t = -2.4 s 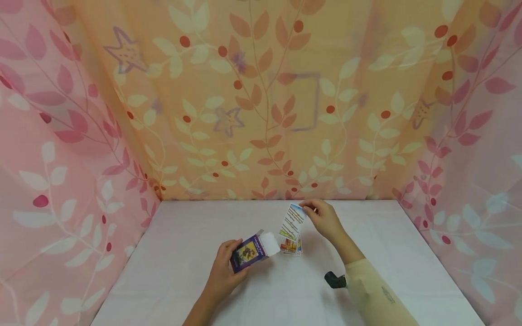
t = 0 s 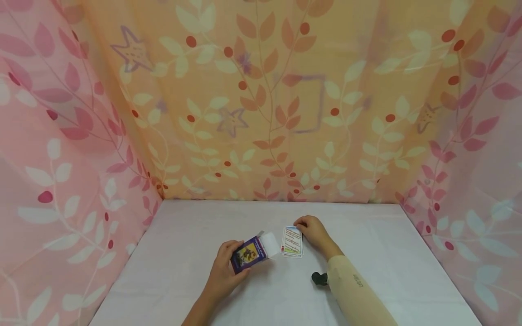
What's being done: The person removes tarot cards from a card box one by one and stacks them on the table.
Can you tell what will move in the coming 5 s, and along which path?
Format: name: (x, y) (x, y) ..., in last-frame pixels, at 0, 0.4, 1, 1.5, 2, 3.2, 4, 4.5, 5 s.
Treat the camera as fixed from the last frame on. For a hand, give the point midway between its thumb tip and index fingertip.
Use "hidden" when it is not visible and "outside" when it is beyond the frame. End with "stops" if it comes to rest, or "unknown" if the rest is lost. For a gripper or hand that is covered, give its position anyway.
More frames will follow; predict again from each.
right hand: (295, 227) (295, 227) (295, 228) (295, 226) (297, 226) (287, 240) (277, 248) (271, 254) (269, 255)

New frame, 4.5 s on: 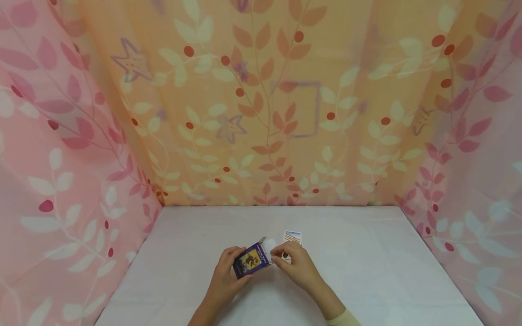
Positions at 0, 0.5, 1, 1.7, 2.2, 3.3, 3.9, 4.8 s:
tarot card with yellow, blue and green picture: hidden hidden hidden hidden (268, 249) (269, 250) (272, 248) (278, 245)
right hand: (271, 258) (269, 259) (269, 259) (270, 259) (271, 258) (276, 251) (283, 245) (293, 238)

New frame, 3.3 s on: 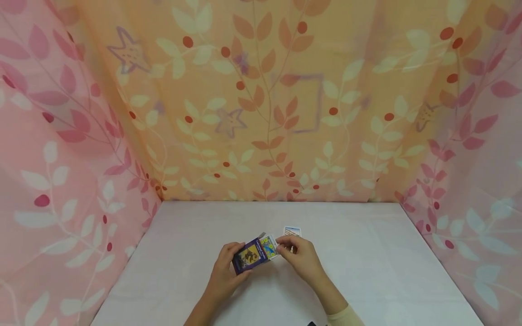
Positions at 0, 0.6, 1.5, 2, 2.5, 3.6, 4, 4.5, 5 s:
tarot card with yellow, blue and green picture: (268, 246) (272, 245) (278, 242) (284, 237) (292, 231) (294, 221) (293, 227) (293, 234) (293, 238)
right hand: (275, 248) (283, 242) (293, 235) (300, 229) (307, 221) (301, 206) (298, 212) (297, 217) (297, 222)

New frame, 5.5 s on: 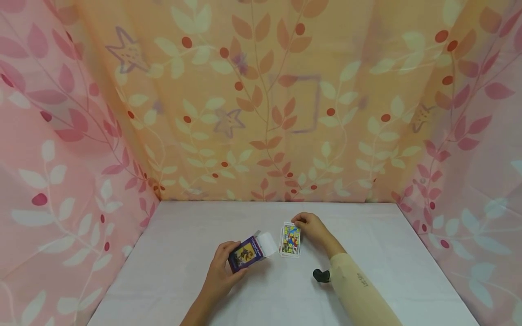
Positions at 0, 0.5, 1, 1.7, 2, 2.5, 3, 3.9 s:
right hand: (293, 223) (292, 225) (292, 225) (291, 227) (291, 226) (293, 225) (293, 225) (285, 234)

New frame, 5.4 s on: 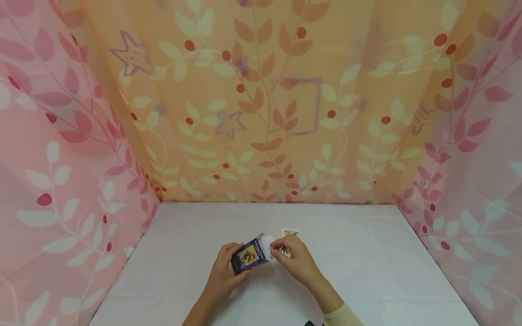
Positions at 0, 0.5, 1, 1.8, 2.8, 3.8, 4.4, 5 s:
white tarot card with red-robed figure: hidden hidden hidden (266, 246) (268, 246) (272, 244) (277, 240) (282, 237)
right hand: (270, 251) (266, 254) (266, 255) (269, 253) (275, 246) (286, 237) (292, 230) (295, 223)

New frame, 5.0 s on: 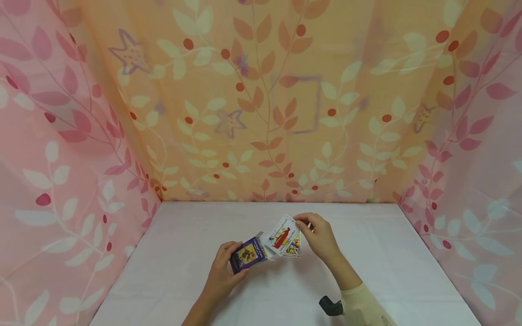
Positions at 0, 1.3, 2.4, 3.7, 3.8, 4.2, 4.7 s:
white tarot card with red-robed figure: (282, 236) (292, 232) (293, 239) stops

